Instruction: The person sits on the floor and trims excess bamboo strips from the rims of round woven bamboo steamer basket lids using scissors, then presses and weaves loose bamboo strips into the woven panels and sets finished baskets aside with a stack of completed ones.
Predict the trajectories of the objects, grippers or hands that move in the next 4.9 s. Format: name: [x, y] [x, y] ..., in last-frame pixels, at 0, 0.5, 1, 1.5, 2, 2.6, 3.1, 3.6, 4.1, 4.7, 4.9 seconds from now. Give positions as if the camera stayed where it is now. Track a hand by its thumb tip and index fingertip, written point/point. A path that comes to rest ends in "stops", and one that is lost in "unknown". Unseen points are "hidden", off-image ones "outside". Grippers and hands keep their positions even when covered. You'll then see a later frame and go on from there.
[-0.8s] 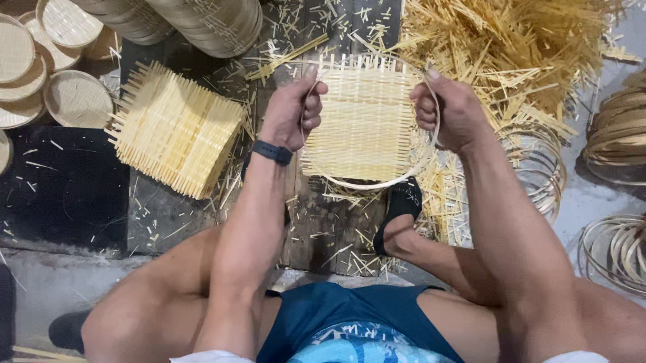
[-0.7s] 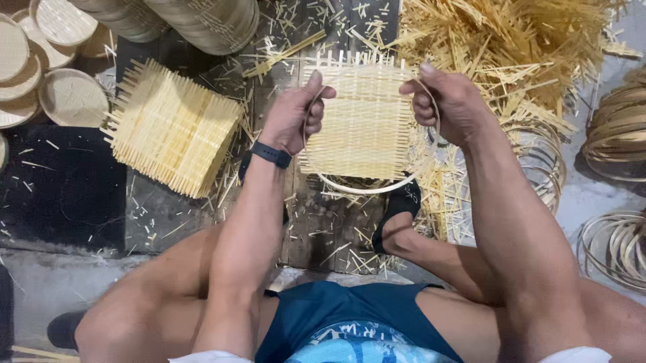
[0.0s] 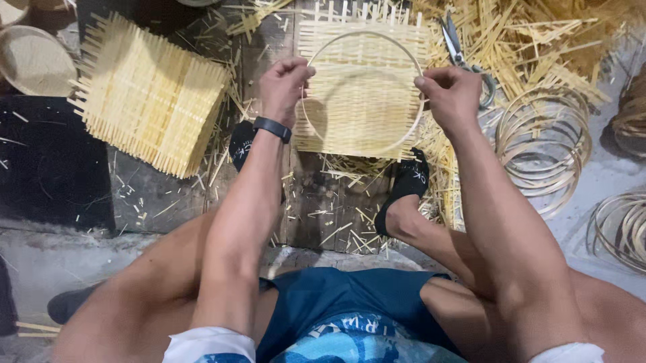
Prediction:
thin bamboo hoop: [362, 93] [359, 98] [359, 97] [360, 95] [363, 99] [366, 93] [363, 99] [368, 81] [351, 101] [357, 109] [357, 109]
woven bamboo mat: [361, 84] [361, 84] [361, 84] [361, 84] [361, 84] [361, 84] [364, 90] [376, 86] [356, 95] [367, 105] [365, 104]
round wooden mold: hidden hidden hidden hidden hidden hidden hidden [369, 66] [351, 97] [364, 107] [364, 109]
large metal scissors: [460, 61] [460, 61] [460, 61] [460, 61] [460, 61] [460, 61] [460, 61] [460, 61] [448, 82] [450, 145] [419, 123]
left hand: [309, 67]/[306, 60] [308, 95]/[302, 87] [309, 95]/[304, 91] [311, 91]/[307, 90] [330, 69]/[319, 66] [359, 38]/[361, 36] [358, 46]/[351, 54] [367, 105]/[371, 88] [374, 105]/[314, 83] [380, 128]/[358, 74] [375, 130]/[358, 75]
right hand: [419, 80]/[424, 74] [407, 94]/[411, 86] [406, 89]/[413, 87] [412, 87]/[416, 88] [348, 141]/[364, 96] [359, 93]/[360, 70] [396, 34]/[382, 45] [499, 109]/[506, 113] [446, 118]/[460, 97] [438, 154]/[455, 149] [421, 135]/[442, 125]

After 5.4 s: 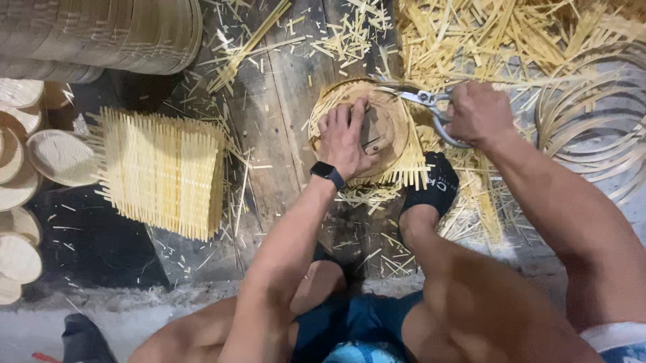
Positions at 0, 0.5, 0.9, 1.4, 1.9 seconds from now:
large metal scissors: [429, 102] [423, 99] [435, 93] [422, 95] [408, 93]
left hand: [379, 156]/[363, 95] [366, 164]/[377, 110] [392, 134]/[339, 95] [392, 136]/[355, 110] [383, 160]/[373, 116]
right hand: [446, 110]/[461, 102] [433, 112]/[461, 100] [444, 106]/[477, 90] [439, 102]/[459, 95] [429, 112]/[454, 93]

